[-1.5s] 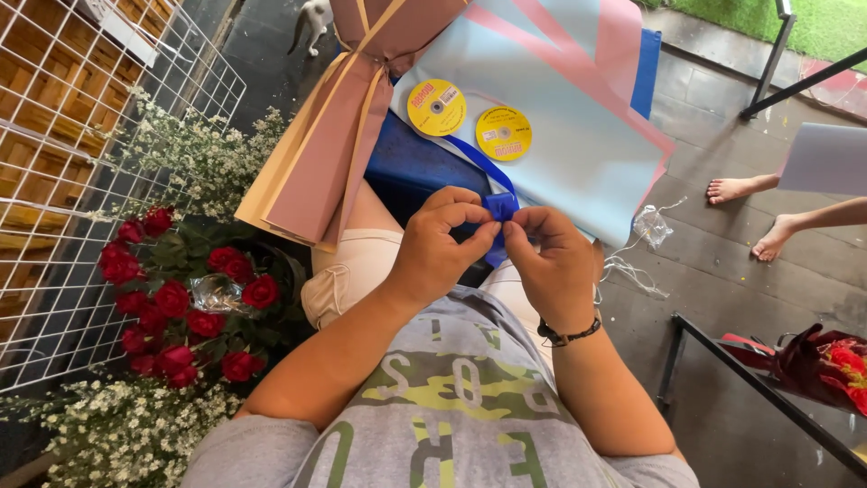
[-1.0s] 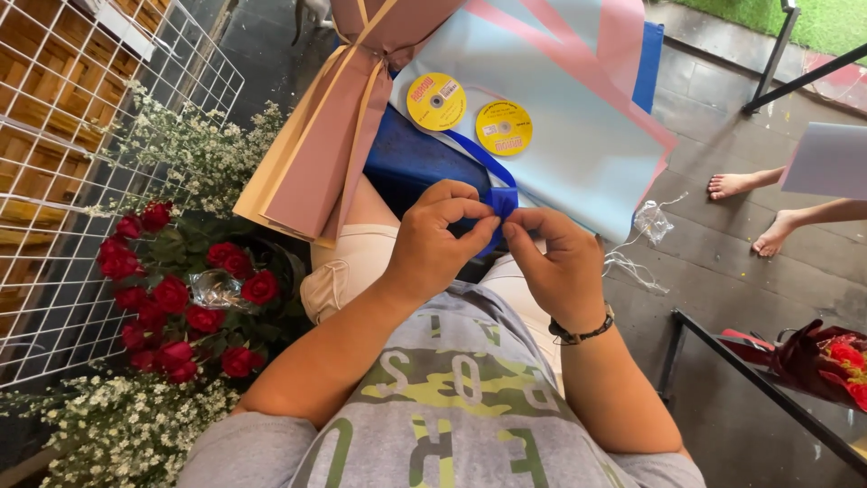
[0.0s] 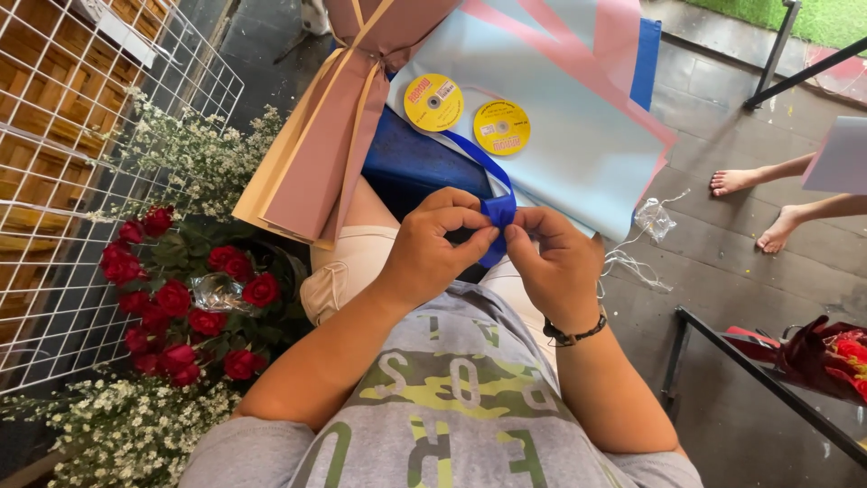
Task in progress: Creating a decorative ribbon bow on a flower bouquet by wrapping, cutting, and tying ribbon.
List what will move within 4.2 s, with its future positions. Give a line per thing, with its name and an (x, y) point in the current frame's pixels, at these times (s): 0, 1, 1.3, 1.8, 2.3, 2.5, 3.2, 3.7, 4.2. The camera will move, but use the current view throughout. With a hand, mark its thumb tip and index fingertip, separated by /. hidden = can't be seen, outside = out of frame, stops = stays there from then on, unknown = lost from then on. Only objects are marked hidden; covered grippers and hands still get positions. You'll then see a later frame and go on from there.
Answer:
blue satin ribbon: (500, 210) (496, 208) (495, 209) (498, 206) (497, 209) (498, 209) (482, 193) (492, 207) (479, 205)
left hand: (493, 231)/(487, 230) (496, 225)/(493, 225) (497, 229)/(493, 226) (497, 222)/(491, 227) (500, 230)/(494, 225) (501, 228)/(501, 225) (481, 205)/(474, 213) (487, 226)/(480, 227) (476, 210)/(481, 208)
right hand: (517, 225)/(511, 229) (511, 218)/(507, 219) (513, 220)/(511, 218) (510, 227)/(508, 219) (509, 224)/(507, 222) (512, 223)/(510, 225) (495, 239)/(486, 210) (500, 206)/(499, 215) (487, 225)/(486, 212)

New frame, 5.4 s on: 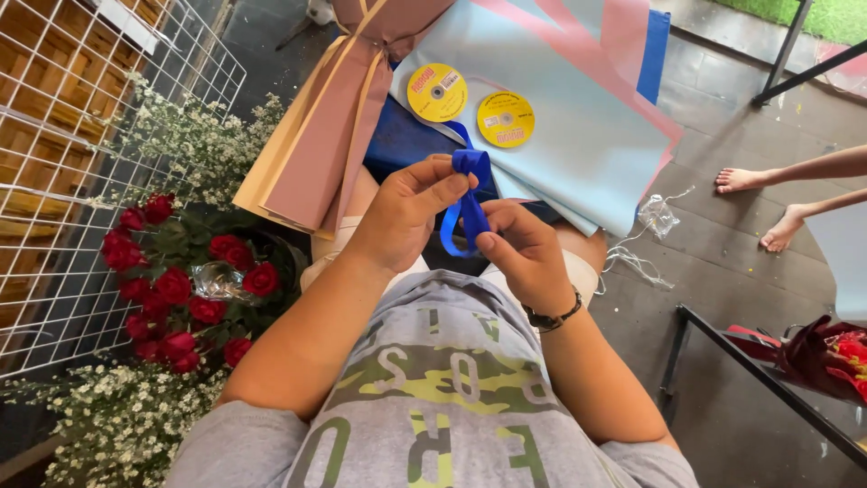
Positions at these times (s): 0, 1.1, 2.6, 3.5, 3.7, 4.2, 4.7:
blue satin ribbon: (470, 174) (486, 206) (483, 206) (473, 169) (449, 148) (428, 123) (450, 134)
left hand: (465, 182)/(473, 181) (487, 205)/(485, 199) (487, 220)/(489, 221) (471, 164)/(474, 168) (434, 121)/(442, 116) (425, 117)/(431, 119) (456, 130)/(460, 131)
right hand: (475, 238)/(481, 239) (487, 225)/(489, 223) (493, 205)/(491, 234) (457, 239)/(456, 231) (456, 252)/(452, 259) (502, 232)/(503, 233) (509, 197)/(524, 168)

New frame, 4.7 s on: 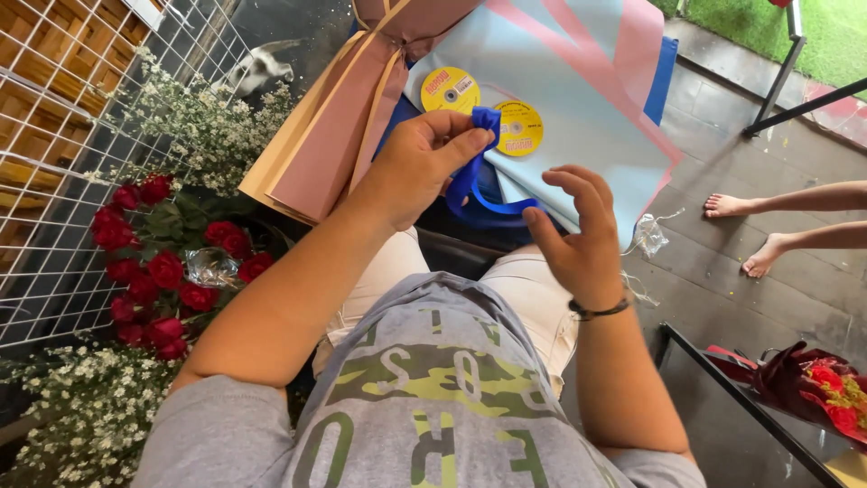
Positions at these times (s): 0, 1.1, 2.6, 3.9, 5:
blue satin ribbon: (482, 138) (464, 121) (502, 171) (501, 176) (508, 179)
left hand: (490, 134)/(491, 136) (467, 107)/(470, 112) (497, 184)/(493, 188) (495, 187)/(491, 195) (498, 187)/(496, 199)
right hand: (530, 205)/(548, 178) (528, 205)/(525, 192) (500, 189)/(509, 184) (500, 192)/(506, 209) (500, 197)/(506, 207)

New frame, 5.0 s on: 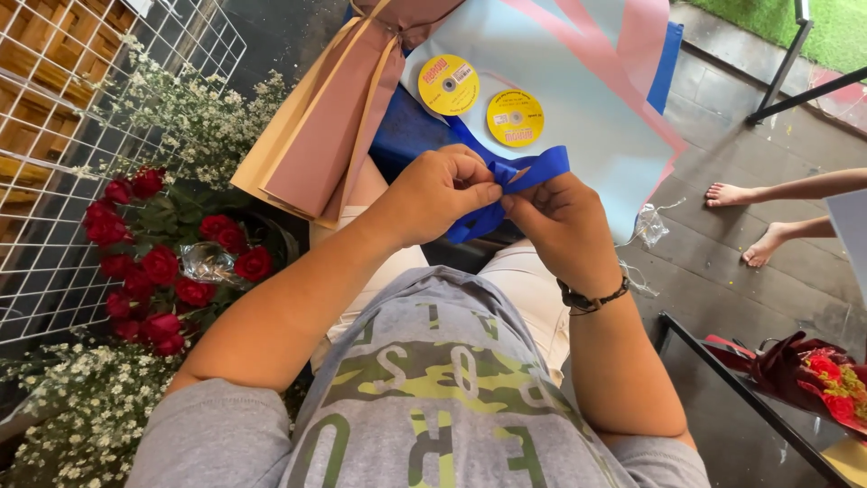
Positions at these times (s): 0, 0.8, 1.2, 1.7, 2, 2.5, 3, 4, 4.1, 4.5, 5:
blue satin ribbon: (505, 174) (508, 170) (501, 163) (502, 159) (500, 175) (491, 186) (489, 190) (466, 197) (468, 210) (456, 203) (464, 205)
left hand: (496, 182)/(494, 194) (501, 184)/(498, 192) (494, 173)/(492, 185) (501, 163)/(503, 171) (492, 186)/(489, 195) (479, 191)/(475, 199) (480, 198)/(476, 209) (457, 211)/(453, 217) (459, 225)/(457, 228) (448, 218)/(446, 221) (453, 209)/(453, 218)
right hand: (498, 192)/(504, 202) (512, 195)/(514, 205) (501, 201)/(509, 185) (513, 218)/(485, 214) (517, 197)/(552, 154) (493, 201)/(516, 165) (489, 203)/(510, 171) (549, 187)/(537, 174) (540, 185)/(530, 168) (528, 178)/(516, 173) (475, 261)/(470, 174)

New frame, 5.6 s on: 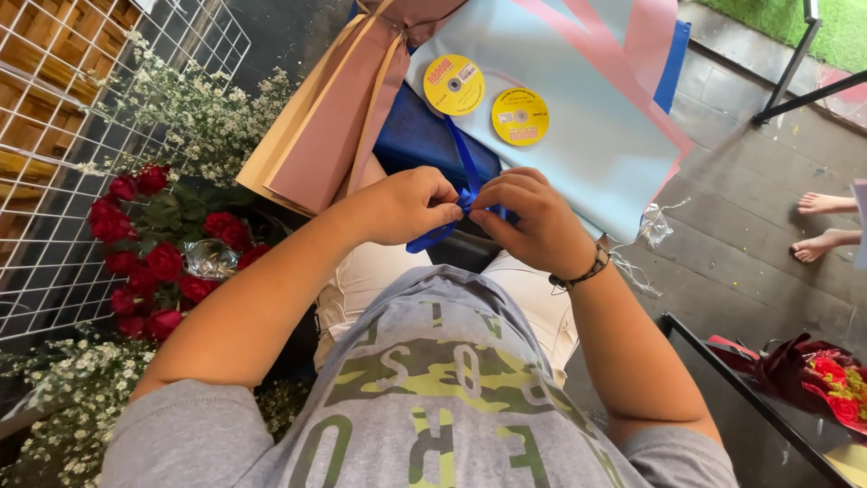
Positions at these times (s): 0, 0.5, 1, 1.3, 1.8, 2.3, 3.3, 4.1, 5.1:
blue satin ribbon: (466, 201) (475, 195) (472, 199) (478, 183) (480, 131) (494, 143) (498, 149) (498, 149) (502, 155)
left hand: (458, 210)/(459, 219) (464, 211)/(464, 212) (467, 211)/(467, 210) (471, 196)/(466, 199) (474, 146)/(472, 151) (494, 147)/(498, 153) (501, 159)/(494, 172) (499, 166)/(491, 179) (502, 172)/(495, 182)
right hand: (471, 215)/(469, 206) (484, 206)/(484, 214) (479, 208)/(486, 206) (490, 195)/(491, 185) (568, 162)/(568, 157) (524, 146)/(518, 149) (511, 154)/(520, 163) (503, 162)/(507, 166) (501, 168)/(506, 174)

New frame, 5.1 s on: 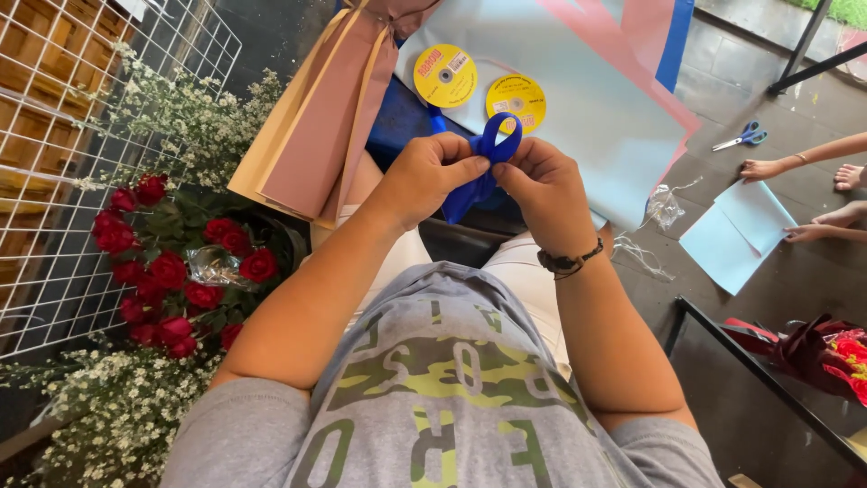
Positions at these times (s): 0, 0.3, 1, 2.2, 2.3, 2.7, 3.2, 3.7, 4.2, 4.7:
blue satin ribbon: (488, 149) (488, 148) (491, 151) (489, 156) (488, 157) (487, 155) (490, 159) (453, 125) (445, 117) (443, 114)
left hand: (488, 167)/(481, 177) (486, 164)/(483, 172) (490, 167)/(484, 179) (494, 170)/(485, 177) (494, 175)/(483, 179) (489, 170)/(480, 181) (494, 176)/(489, 181) (455, 138)/(452, 143) (456, 119)/(451, 127) (450, 105)/(450, 116)
right hand: (488, 163)/(494, 168) (495, 163)/(500, 167) (495, 167)/(497, 173) (491, 167)/(496, 171) (493, 169)/(499, 174) (496, 167)/(495, 169) (560, 104)/(511, 119) (485, 191)/(486, 184) (485, 168)/(486, 184) (488, 154)/(483, 139)

